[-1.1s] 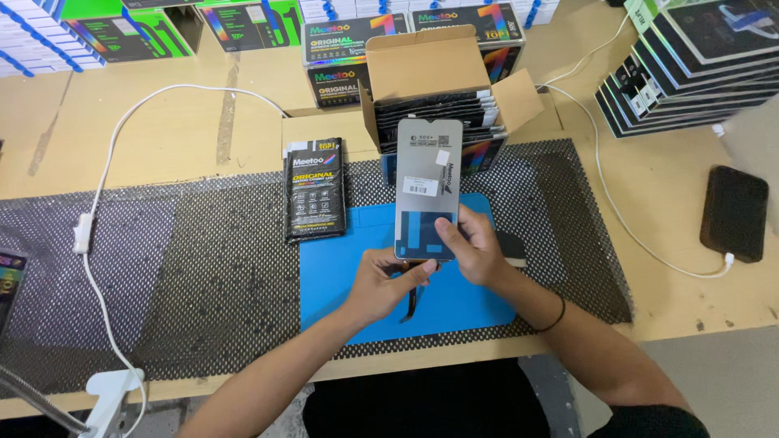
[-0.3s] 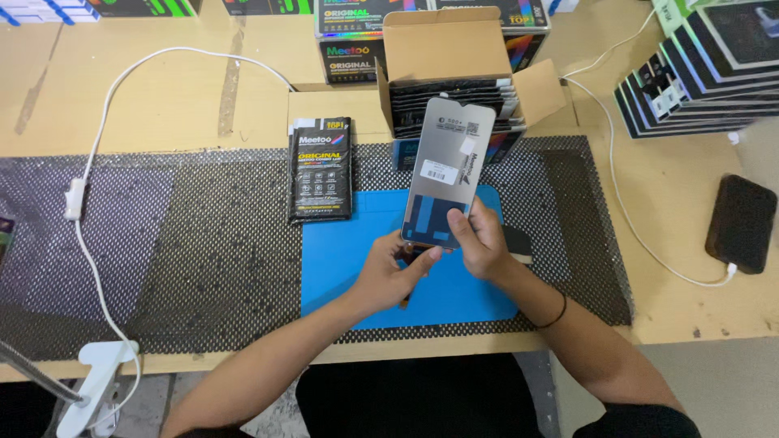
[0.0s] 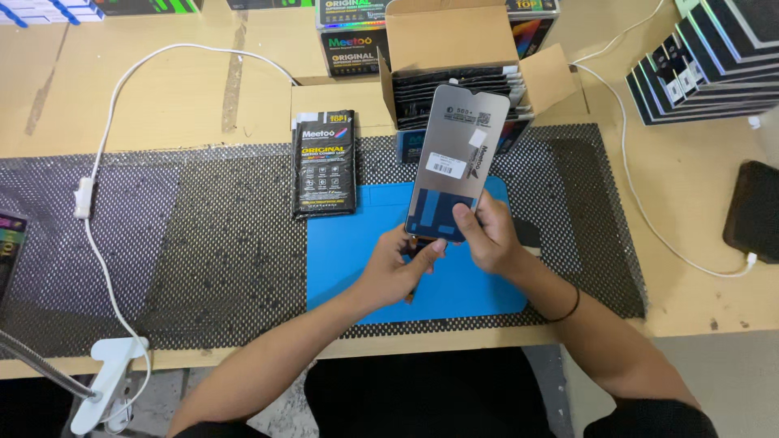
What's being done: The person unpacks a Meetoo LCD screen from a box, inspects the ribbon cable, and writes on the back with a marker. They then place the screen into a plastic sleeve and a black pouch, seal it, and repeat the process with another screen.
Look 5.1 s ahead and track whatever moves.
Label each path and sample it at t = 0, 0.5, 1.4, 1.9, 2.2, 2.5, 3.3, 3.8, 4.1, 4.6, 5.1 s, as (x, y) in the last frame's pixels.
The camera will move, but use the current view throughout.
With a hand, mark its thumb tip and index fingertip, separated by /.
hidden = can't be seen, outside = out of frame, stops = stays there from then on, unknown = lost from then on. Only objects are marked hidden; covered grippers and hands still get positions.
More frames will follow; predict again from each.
phone LCD screen with silver back and ribbon cable: (455, 165) (453, 163) (464, 167) (462, 169) (454, 172) (450, 173) (460, 167) (456, 171) (451, 171) (525, 139) (537, 119)
left hand: (444, 239)/(447, 245) (444, 243)/(445, 251) (440, 250)/(465, 258) (446, 259)/(464, 255) (452, 262)/(459, 245) (451, 268)/(453, 249) (425, 258)/(456, 244) (443, 264)/(455, 264) (450, 261)/(456, 245) (454, 265)/(472, 254) (466, 297)/(473, 246)
right hand: (463, 200)/(452, 212) (462, 200)/(446, 205) (479, 197)/(459, 191) (471, 203)/(455, 195) (462, 209)/(448, 189) (458, 214)/(445, 189) (472, 207)/(455, 182) (462, 208)/(447, 189) (465, 208)/(451, 201) (531, 169)/(511, 175) (544, 148)/(533, 126)

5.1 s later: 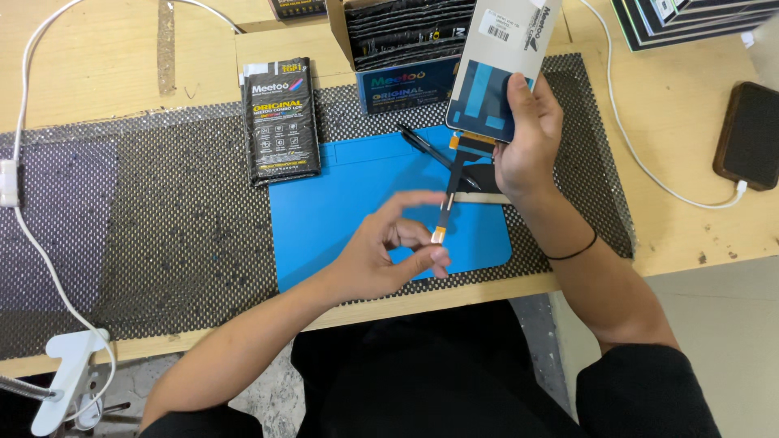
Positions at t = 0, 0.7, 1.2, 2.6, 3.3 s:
phone LCD screen with silver back and ribbon cable: (509, 43) (464, 71) (460, 75) (384, 179) (375, 113)
left hand: (442, 256)/(446, 199) (440, 291)/(442, 277) (448, 288)/(444, 271) (407, 212)/(399, 203) (309, 168)/(315, 154)
right hand: (520, 80)/(506, 57) (475, 103)/(462, 76) (467, 102)/(450, 113) (417, 171)/(406, 205) (446, 123)/(452, 96)

